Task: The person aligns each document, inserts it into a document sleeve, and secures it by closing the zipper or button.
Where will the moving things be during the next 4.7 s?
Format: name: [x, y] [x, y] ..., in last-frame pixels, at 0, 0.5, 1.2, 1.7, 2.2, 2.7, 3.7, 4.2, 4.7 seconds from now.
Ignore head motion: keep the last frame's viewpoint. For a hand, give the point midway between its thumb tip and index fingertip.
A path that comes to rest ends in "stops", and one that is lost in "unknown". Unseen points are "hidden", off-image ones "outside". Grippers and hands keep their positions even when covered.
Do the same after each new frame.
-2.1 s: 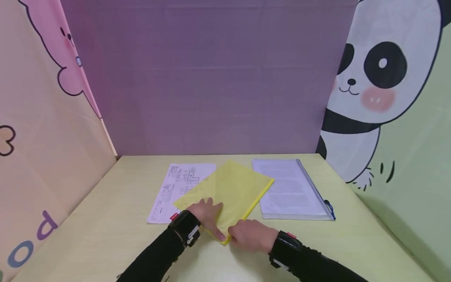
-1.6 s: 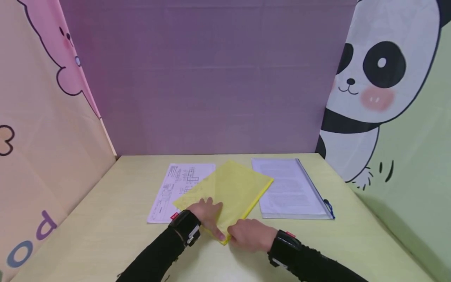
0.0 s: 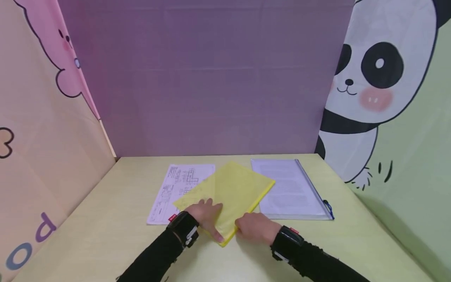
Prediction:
right hand: [242, 232] [247, 227] [249, 224] [253, 219] [253, 218] [257, 213] [260, 210] [261, 209] [264, 207]

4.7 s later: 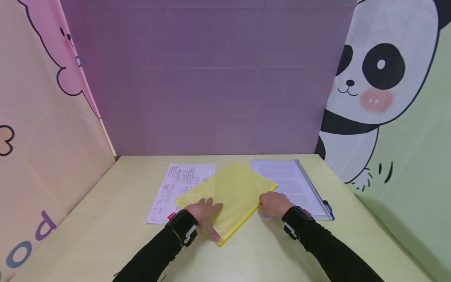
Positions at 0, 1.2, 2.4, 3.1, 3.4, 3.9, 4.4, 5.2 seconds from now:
right hand: [264, 207] [271, 204] [276, 199] [279, 197] [280, 196] [282, 194] [284, 194] [281, 189]

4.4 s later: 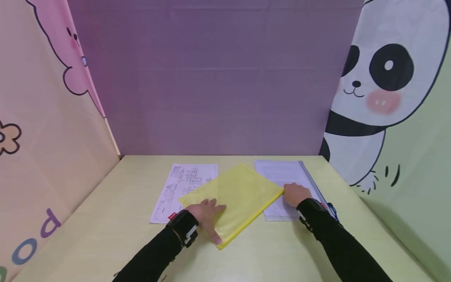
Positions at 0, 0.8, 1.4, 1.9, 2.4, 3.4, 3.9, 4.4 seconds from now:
right hand: [288, 196] [284, 190] [237, 210] [235, 212] [239, 211] stops

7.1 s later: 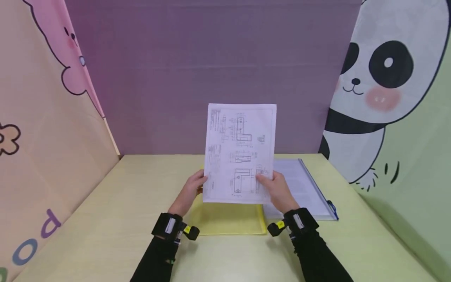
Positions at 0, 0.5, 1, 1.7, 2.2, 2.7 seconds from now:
yellow zippered document sleeve: [228, 205] [227, 197] [200, 197] [197, 195] [201, 191] [203, 190]
white technical drawing document: [240, 154] [280, 151] [292, 158] [288, 161] [289, 163] [294, 166]
left hand: [213, 174] [229, 205] [210, 202] [219, 213] [217, 211] [218, 207]
right hand: [256, 171] [289, 169] [301, 175] stops

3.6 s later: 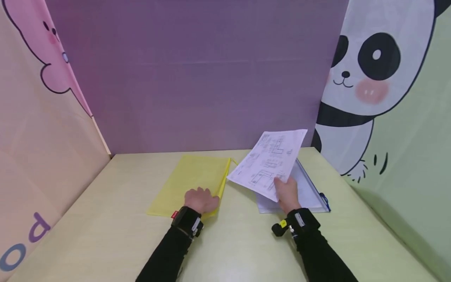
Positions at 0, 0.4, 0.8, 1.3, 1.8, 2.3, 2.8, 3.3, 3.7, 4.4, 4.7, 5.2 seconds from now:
white technical drawing document: hidden [267, 165] [267, 163] [262, 165] [252, 170] [247, 175] [245, 178] [246, 179] [245, 180] [244, 180] stops

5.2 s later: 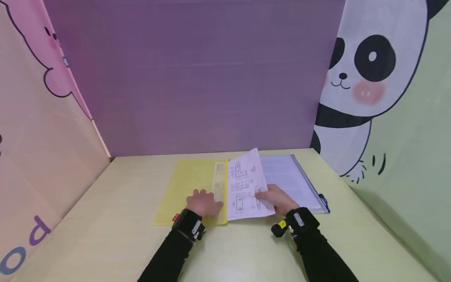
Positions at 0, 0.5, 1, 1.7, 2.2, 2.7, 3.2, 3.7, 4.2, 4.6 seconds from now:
white technical drawing document: [242, 186] [242, 187] [243, 188] [243, 188] [241, 187] [238, 188] [234, 189] [231, 189] stops
right hand: [254, 192] [255, 191] [264, 189] [266, 191] [263, 191] [261, 192] [256, 194] stops

